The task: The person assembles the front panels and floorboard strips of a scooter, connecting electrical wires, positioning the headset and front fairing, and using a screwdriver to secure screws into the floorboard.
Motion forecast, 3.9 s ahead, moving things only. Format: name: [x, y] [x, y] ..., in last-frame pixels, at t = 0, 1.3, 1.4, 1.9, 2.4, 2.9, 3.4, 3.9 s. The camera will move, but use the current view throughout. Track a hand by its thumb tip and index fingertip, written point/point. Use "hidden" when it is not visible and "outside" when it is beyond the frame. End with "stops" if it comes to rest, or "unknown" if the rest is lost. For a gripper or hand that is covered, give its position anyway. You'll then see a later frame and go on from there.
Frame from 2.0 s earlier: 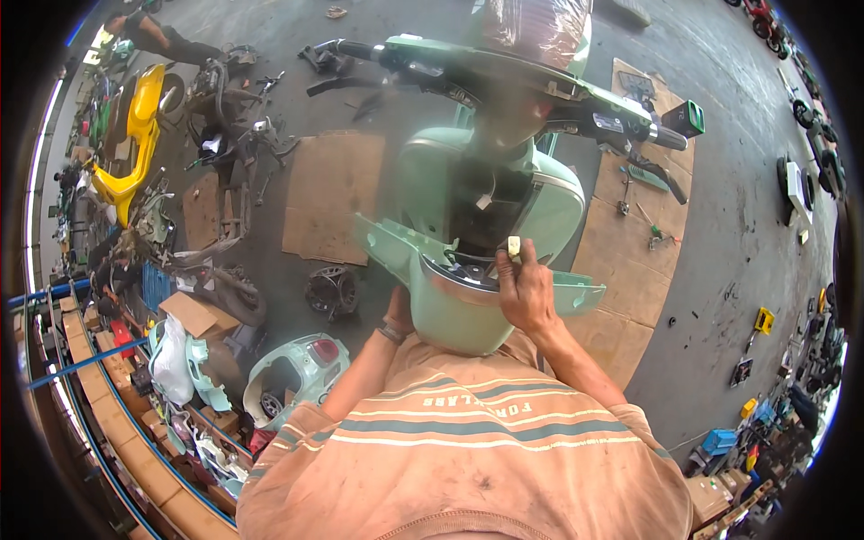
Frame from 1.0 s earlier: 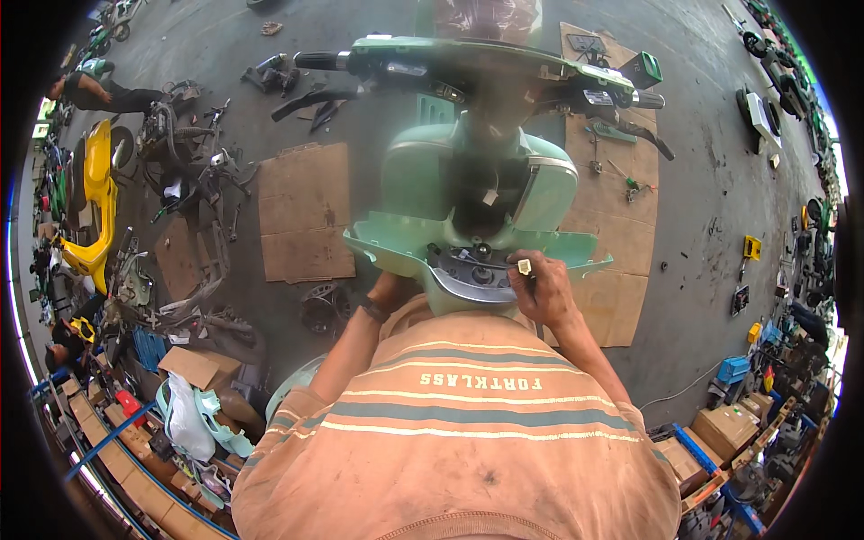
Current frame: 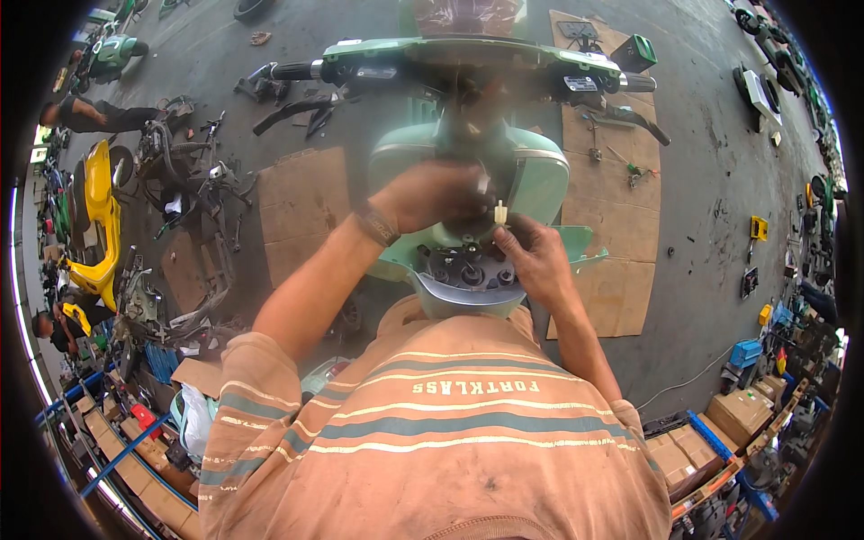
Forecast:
white headlight wire plug: [501, 215] [490, 198] [488, 196] [484, 197] hidden hidden hidden hidden
left hand: [473, 169]/[486, 180] [480, 180]/[487, 184] [479, 183]/[488, 187] [473, 187]/[484, 194] [434, 172]/[449, 148] [447, 160]/[451, 147] [379, 153]/[376, 137] [335, 245]/[366, 231]
right hand: [492, 231]/[492, 223] [490, 202]/[480, 212] [489, 202]/[479, 213] [484, 199]/[472, 212] [515, 169]/[513, 153] [499, 167]/[478, 150] [518, 169]/[519, 145] [605, 253]/[577, 231]

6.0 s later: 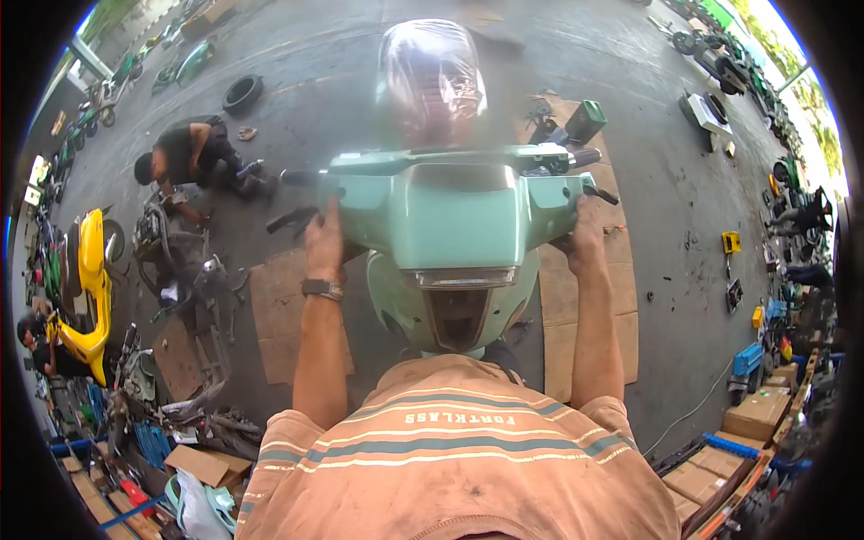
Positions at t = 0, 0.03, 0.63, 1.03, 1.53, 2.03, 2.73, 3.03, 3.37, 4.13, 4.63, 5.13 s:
mint green headset front cover: [459, 216] [460, 215] [461, 200] [454, 196] [458, 203] [467, 196] [470, 185] [472, 166] [477, 165] [455, 229] [472, 216] [470, 236]
left hand: [334, 195]/[337, 206] [335, 195]/[338, 207] [333, 192]/[323, 207] [340, 189]/[332, 180] [347, 186]/[342, 175] [328, 187]/[335, 184] [329, 193]/[303, 193] [437, 189]/[414, 156] [393, 189]/[375, 157] [386, 326]/[385, 309] [423, 307]/[410, 296] [422, 278]/[413, 289]
right hand: [586, 195]/[567, 204] [585, 194]/[567, 203] [577, 177]/[577, 192] [585, 183]/[583, 188] [593, 187]/[577, 183] [583, 186]/[572, 184] [585, 202]/[593, 195] [523, 215]/[533, 177] [520, 189]/[528, 168] [568, 200]/[579, 197] [486, 148]/[457, 139] [481, 171]/[423, 158]

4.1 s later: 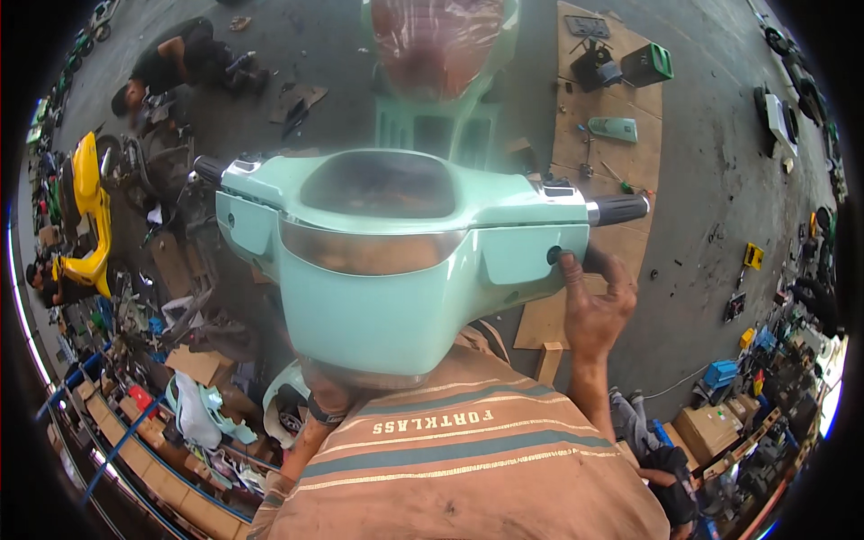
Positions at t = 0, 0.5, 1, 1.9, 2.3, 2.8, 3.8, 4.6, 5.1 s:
mint green headset front cover: [371, 294] [379, 318] [366, 331] [360, 334] [368, 336] [376, 326] [396, 296] [426, 293] [422, 300]
left hand: [303, 362]/[313, 323] [318, 396]/[322, 346] [309, 386]/[322, 347] [292, 403]/[316, 363] [288, 399]/[318, 358] [288, 355]/[318, 329] [377, 270]/[273, 279] [387, 268]/[384, 229] [394, 291]/[395, 244]
right hand: [561, 260]/[582, 250] [427, 194]/[403, 134] [408, 238]/[345, 164] [392, 242]/[344, 163] [384, 231]/[344, 169] [391, 235]/[350, 173] [399, 242]/[342, 170] [550, 306]/[538, 203] [545, 315]/[538, 255]

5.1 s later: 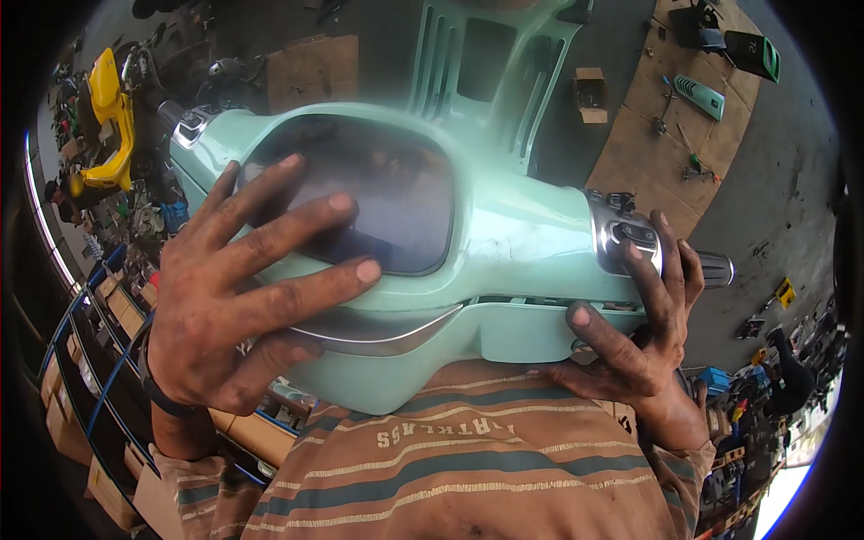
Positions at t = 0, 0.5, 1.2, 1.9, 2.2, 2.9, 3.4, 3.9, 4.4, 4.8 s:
mint green headset front cover: [378, 354] [392, 349] [383, 356] [379, 349] [389, 354] [368, 345] [389, 346] [363, 341] [363, 336] [373, 360]
left hand: [328, 366]/[351, 272] [396, 346]/[454, 190] [463, 311]/[522, 166] [476, 314]/[517, 166] [473, 301]/[518, 157] [351, 355]/[313, 250] [448, 325]/[498, 193] [461, 308]/[490, 227] [453, 322]/[486, 177] [445, 323]/[489, 207]
right hand: [547, 362]/[562, 309] [544, 358]/[566, 297] [529, 359]/[624, 267] [563, 342]/[648, 242] [566, 330]/[649, 248] [501, 343]/[550, 225] [518, 337]/[538, 218] [511, 326]/[544, 205] [513, 322]/[542, 213] [510, 327]/[546, 212]

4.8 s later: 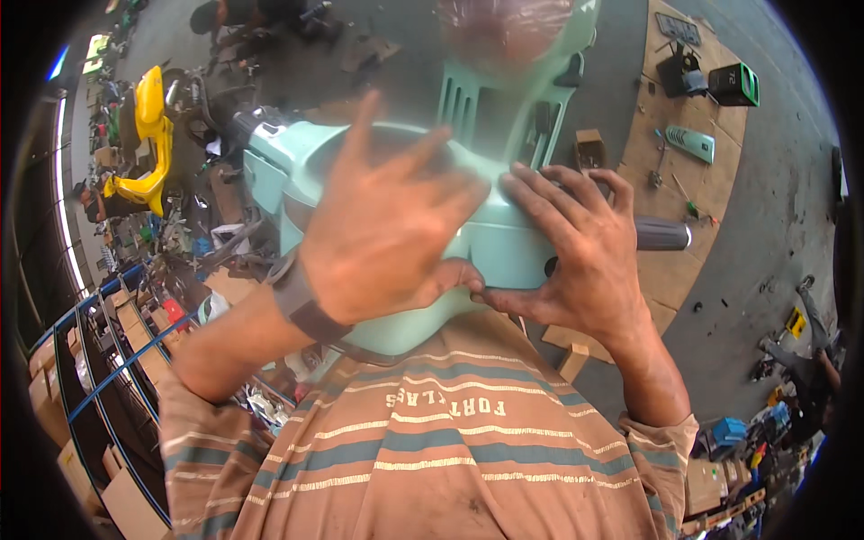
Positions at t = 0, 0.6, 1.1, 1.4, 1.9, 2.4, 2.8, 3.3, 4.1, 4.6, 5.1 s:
mint green headset front cover: [391, 297] [386, 266] [268, 224] [210, 211] [244, 165] [248, 178] [278, 206] [254, 188] [349, 292] [245, 250] [326, 306]
left hand: [450, 276]/[478, 178] [250, 239]/[250, 204] [259, 200]/[245, 174] [271, 184]/[263, 154] [277, 164]/[275, 126] [288, 158]/[295, 109] [280, 189]/[294, 105] [279, 176]/[314, 105] [300, 241]/[341, 172] [271, 174]/[258, 119] [272, 106]/[291, 79]
right hand: [502, 289]/[516, 184] [544, 314]/[604, 196] [578, 199]/[600, 144] [327, 132]/[350, 107] [315, 143]/[359, 122] [303, 210]/[345, 110] [313, 207]/[349, 114] [310, 202]/[342, 124] [356, 281]/[460, 194] [544, 283]/[616, 248] [579, 280]/[601, 250]

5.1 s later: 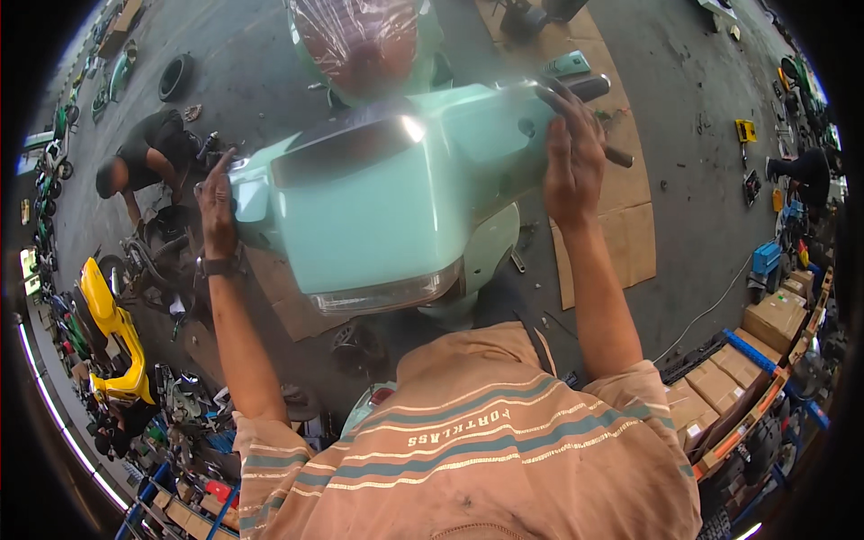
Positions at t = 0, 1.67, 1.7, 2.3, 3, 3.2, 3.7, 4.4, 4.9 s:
mint green headset front cover: [371, 209] [364, 176] [373, 171] [349, 177] hidden hidden hidden hidden hidden
small cardboard box of screws: [501, 129] [501, 129] [501, 129] [501, 129] [509, 147] [522, 167] [530, 186] stops
green-handled screwdriver: hidden hidden hidden hidden [597, 121] [592, 127] [532, 245] stops
left hand: [222, 178]/[230, 151] [278, 193]/[270, 173] [280, 193]/[272, 174] [540, 241]/[535, 234] [516, 167]/[511, 167] [529, 188]/[522, 187] [535, 238]/[536, 239] stops
right hand: [552, 122]/[549, 96] [469, 159]/[473, 157] [474, 158]/[474, 156] [614, 229]/[616, 232] [606, 126]/[603, 117] [586, 140]/[590, 135] [537, 195]/[537, 194] [543, 178]/[542, 176] [538, 186]/[537, 187]

